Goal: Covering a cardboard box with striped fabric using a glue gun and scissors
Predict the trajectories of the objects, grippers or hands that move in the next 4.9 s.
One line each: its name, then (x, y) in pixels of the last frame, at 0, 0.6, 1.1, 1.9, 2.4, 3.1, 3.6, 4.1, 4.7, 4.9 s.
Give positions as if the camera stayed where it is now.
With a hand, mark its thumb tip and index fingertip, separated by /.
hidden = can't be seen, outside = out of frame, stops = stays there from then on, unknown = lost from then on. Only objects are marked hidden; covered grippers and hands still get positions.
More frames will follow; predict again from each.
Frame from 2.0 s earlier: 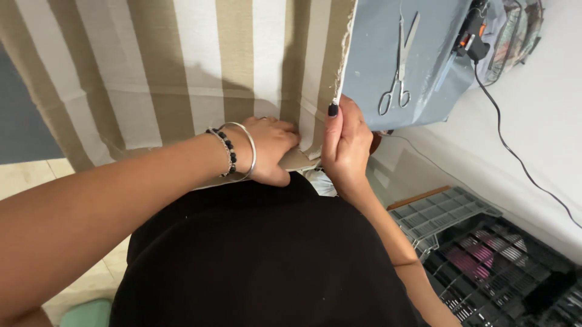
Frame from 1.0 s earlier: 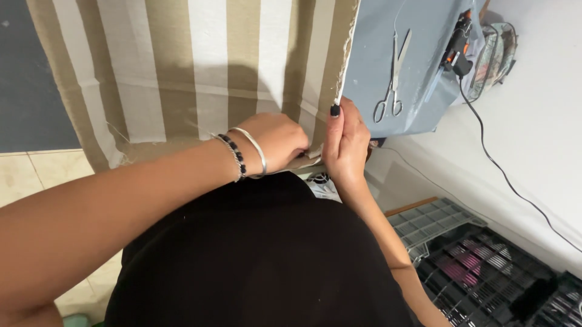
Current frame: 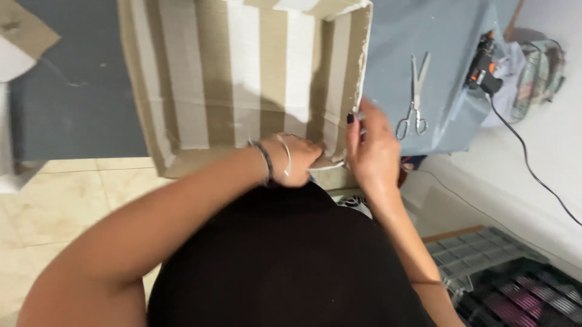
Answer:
striped fabric-covered cardboard box: (250, 82) (249, 79) (248, 76) (249, 71) (256, 76) (260, 86) (238, 112) stops
long striped fabric strip: (18, 73) (18, 73) (18, 73) (18, 73) (18, 73) (18, 73) (18, 73) outside outside outside
left hand: (305, 171)/(315, 152) (158, 136)/(144, 82) (160, 132)/(147, 83) (140, 129)/(106, 80) (142, 189)/(109, 165) (182, 152)/(188, 131) outside outside outside (42, 208)/outside
right hand: (354, 119)/(361, 98) (254, 121)/(264, 136) (247, 120)/(251, 131) (188, 133)/(175, 129) (197, 165)/(195, 166) (330, 178)/(329, 170) (355, 165)/(383, 148) outside (88, 225)/(76, 196) outside

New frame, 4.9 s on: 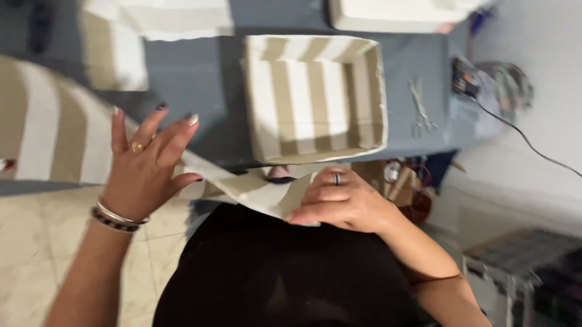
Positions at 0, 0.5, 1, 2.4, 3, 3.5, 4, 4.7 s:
striped fabric-covered cardboard box: (315, 98) (315, 98) (320, 100) (272, 54) stops
long striped fabric strip: (173, 159) (308, 201) (296, 184) (377, 144) (352, 145) (350, 146) (359, 152) (354, 154)
left hand: (204, 175)/(192, 125) (246, 206)/(247, 207) (255, 174)/(263, 159) (314, 167)/(319, 155) (218, 157)/(215, 163) (193, 134)/(193, 134) (82, 139)/(61, 162) (255, 162)/(249, 151)
right hand: (311, 219)/(292, 218) (446, 199)/(453, 196) (370, 155)/(374, 143) (325, 153)/(320, 144) (306, 154)/(308, 147) (309, 150)/(313, 144) (315, 153)/(316, 144) (350, 141)/(344, 134)

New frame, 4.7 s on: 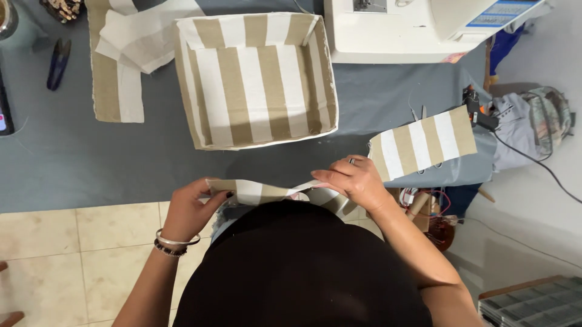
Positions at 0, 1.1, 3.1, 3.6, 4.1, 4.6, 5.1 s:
striped fabric-covered cardboard box: (256, 82) (244, 89) (278, 72) stops
long striped fabric strip: (350, 182) (362, 167) (205, 196) (136, 227) (208, 160) (199, 165) (223, 138)
left hand: (230, 195)/(225, 184) (201, 138)/(205, 152) (154, 234)/(174, 196) unknown
right hand: (317, 185)/(313, 176) (340, 158)/(331, 156) (311, 217)/(316, 176) (299, 188)/(293, 178) (345, 126)/(352, 121) (369, 144)/(368, 147) (324, 97)/(312, 78)

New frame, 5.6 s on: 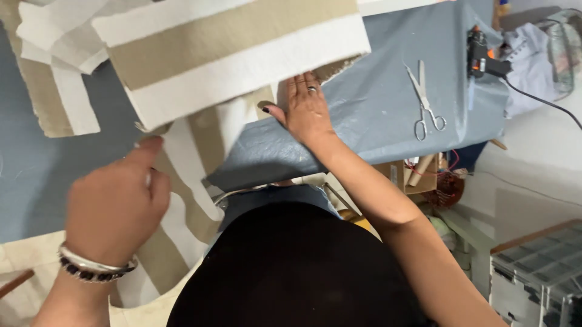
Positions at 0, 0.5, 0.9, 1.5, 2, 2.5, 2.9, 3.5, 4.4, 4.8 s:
long striped fabric strip: (186, 173) (186, 170) (187, 163) (196, 143) (210, 138) (218, 153) (220, 147) (206, 153) (218, 134) (214, 138)
left hand: (151, 177)/(156, 140) (157, 183)/(168, 160) (164, 147)/(160, 152) (179, 135)/(179, 127) (204, 114)/(204, 122) (214, 119)/(217, 130) (214, 124)/(217, 133) (177, 128)/(194, 148) (190, 129)/(198, 136) (188, 134)/(194, 135)
right hand: (264, 107)/(293, 76) (261, 97)/(294, 99) (266, 94)/(278, 92) (216, 124)/(217, 111) (210, 124)/(214, 113) (206, 124)/(209, 104) (210, 128)/(208, 103) (206, 134)/(209, 112) (260, 108)/(273, 83) (262, 102)/(280, 98)

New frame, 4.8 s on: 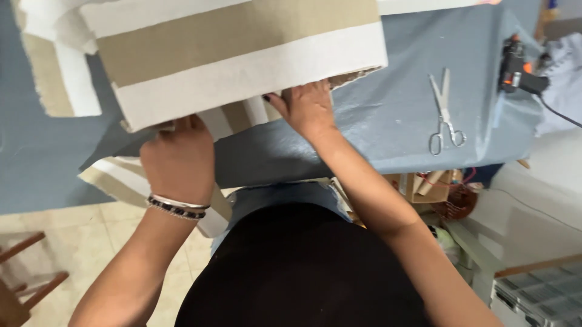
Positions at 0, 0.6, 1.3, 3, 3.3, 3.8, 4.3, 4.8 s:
long striped fabric strip: (214, 136) (206, 148) (164, 158) (166, 79) (162, 83) (134, 76) (140, 74) (146, 71)
left hand: (183, 133)/(190, 135) (176, 112)/(183, 124) (211, 135)/(217, 141) (87, 17)/(99, 11) (88, 28)/(93, 31) (86, 26)/(91, 26) (63, 9)/(79, 3) (53, 6)/(70, 7)
right hand: (270, 101)/(290, 97) (199, 122)/(204, 93) (218, 133)/(213, 105) (358, 7)/outside (406, 2)/outside (383, 9)/outside outside outside

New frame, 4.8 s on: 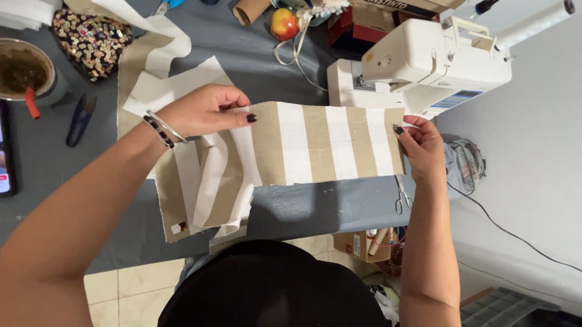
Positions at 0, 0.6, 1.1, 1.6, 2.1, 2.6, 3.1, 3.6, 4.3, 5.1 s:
long striped fabric strip: (259, 154) (246, 152) (254, 149) (243, 153) (251, 150) (254, 149) (263, 158) (359, 220) (334, 211) (336, 210)
silver metal scissors: (400, 191) (400, 191) (400, 191) (400, 191) (400, 191) (400, 191) (400, 191) (400, 191) (401, 213) (365, 253)
left hand: (251, 120)/(250, 119) (233, 125)/(235, 131) (233, 124)/(235, 135) (229, 125)/(217, 134) (246, 121)/(240, 126) (250, 122)/(248, 121) (246, 129)/(226, 133) (329, 214)/(318, 211) (346, 195)/(335, 193) (345, 202)/(342, 191)
right hand: (396, 129)/(404, 120) (399, 130)/(403, 121) (396, 130)/(399, 128) (394, 128)/(396, 129) (406, 121)/(405, 124) (399, 120)/(400, 122) (421, 126)/(423, 130) (454, 188)/(452, 190) (415, 226)/(419, 211) (380, 267)/(381, 271)

